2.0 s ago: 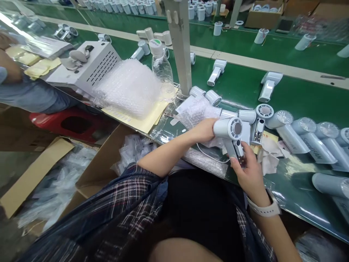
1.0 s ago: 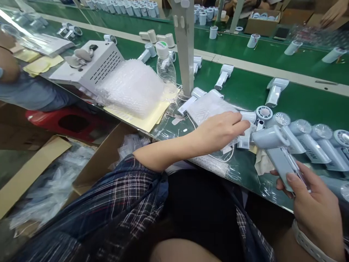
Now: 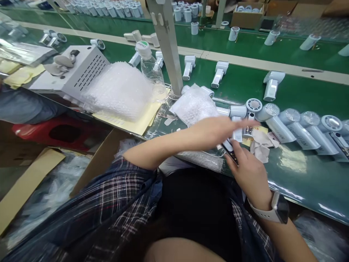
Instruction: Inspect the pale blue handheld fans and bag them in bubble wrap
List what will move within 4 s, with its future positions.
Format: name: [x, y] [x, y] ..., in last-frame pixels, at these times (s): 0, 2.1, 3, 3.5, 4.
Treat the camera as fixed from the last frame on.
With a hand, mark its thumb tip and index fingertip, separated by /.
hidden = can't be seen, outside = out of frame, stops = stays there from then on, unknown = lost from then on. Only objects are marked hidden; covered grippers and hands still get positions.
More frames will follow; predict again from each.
pale blue handheld fan: hidden [209, 87] [197, 97] [189, 103] [185, 104]
pale blue handheld fan: hidden [224, 78] [212, 88] [204, 95] [199, 96]
white charging cable: [214, 154] [214, 154] [171, 113] [171, 115] hidden
left hand: [188, 132]/[214, 128] [174, 104]/[191, 102] unknown
right hand: [189, 158]/[189, 148] [183, 127]/[190, 111] [168, 150]/[171, 157] [170, 154]/[172, 163] [169, 152]/[170, 161]

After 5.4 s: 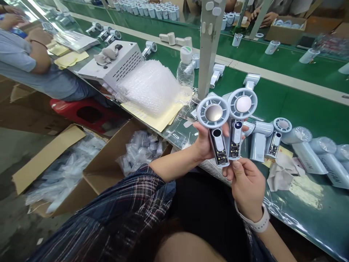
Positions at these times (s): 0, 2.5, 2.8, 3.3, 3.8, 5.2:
pale blue handheld fan: [216, 129] [179, 120] [134, 115] [147, 124] [287, 150] [260, 155]
pale blue handheld fan: [238, 121] [194, 112] [145, 105] [163, 117] [321, 157] hidden
clear plastic bottle: [185, 74] hidden [179, 49] hidden hidden hidden
off-white wiping cloth: [284, 172] [284, 172] [284, 172] [284, 172] [335, 188] [263, 199]
left hand: [156, 124]/[184, 140] [126, 120]/[149, 130] [73, 128]/[111, 132] [95, 127]/[123, 132] [216, 127]/[223, 156] [224, 148]/[222, 163]

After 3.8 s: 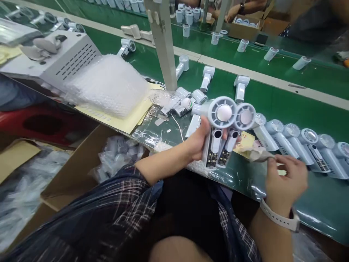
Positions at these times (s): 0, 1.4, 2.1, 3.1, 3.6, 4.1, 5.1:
pale blue handheld fan: [218, 129] [204, 137] [204, 140] [201, 143] [196, 136] [156, 129] [120, 129]
pale blue handheld fan: [237, 130] hidden [220, 135] [214, 137] [211, 138] [172, 126] [137, 123]
off-white wiping cloth: [261, 154] [206, 176] [203, 182] [205, 179] [225, 195] [234, 172] [244, 143]
left hand: [161, 116]/[180, 143] [172, 136]/[183, 150] [169, 125]/[181, 151] [165, 143]/[175, 155] [148, 122]/[170, 150] [104, 142]/[135, 156] [67, 132]/[95, 145]
right hand: [225, 158]/[227, 159] [176, 157]/[184, 165] [176, 168]/[181, 170] [170, 161]/[180, 161] [203, 189]/[204, 184] [159, 117]/[163, 99] [195, 53]/[198, 62]

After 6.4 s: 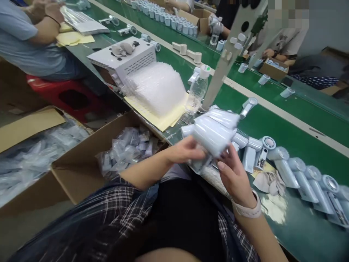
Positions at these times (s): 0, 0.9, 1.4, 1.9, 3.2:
pale blue handheld fan: [206, 138] [248, 159] [238, 156] [238, 159] [247, 164]
pale blue handheld fan: [224, 127] [271, 174] [263, 173] [263, 174] [268, 180]
pair of pale blue handheld fans: [199, 139] [195, 147] stops
left hand: [164, 160]/[173, 149] [218, 178]/[208, 157] [211, 164]/[202, 154] [208, 171]/[202, 156] [220, 174]/[210, 157]
right hand: [177, 164]/[182, 144] [222, 177]/[223, 169] [217, 177]/[215, 168] [223, 178]/[215, 168] [241, 175]/[224, 164]

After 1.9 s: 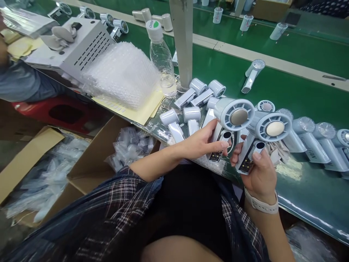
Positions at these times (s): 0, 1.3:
pale blue handheld fan: [228, 127] [238, 132]
pale blue handheld fan: [263, 140] [270, 146]
left hand: [192, 150]/[188, 133] [202, 153]/[196, 132]
right hand: [213, 153]/[205, 143] [235, 146]/[215, 137]

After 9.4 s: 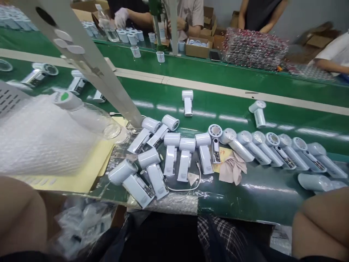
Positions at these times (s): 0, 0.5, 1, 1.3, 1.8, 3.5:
pair of pale blue handheld fans: [258, 113] [222, 86] [196, 89] [190, 125] [188, 169] [152, 150]

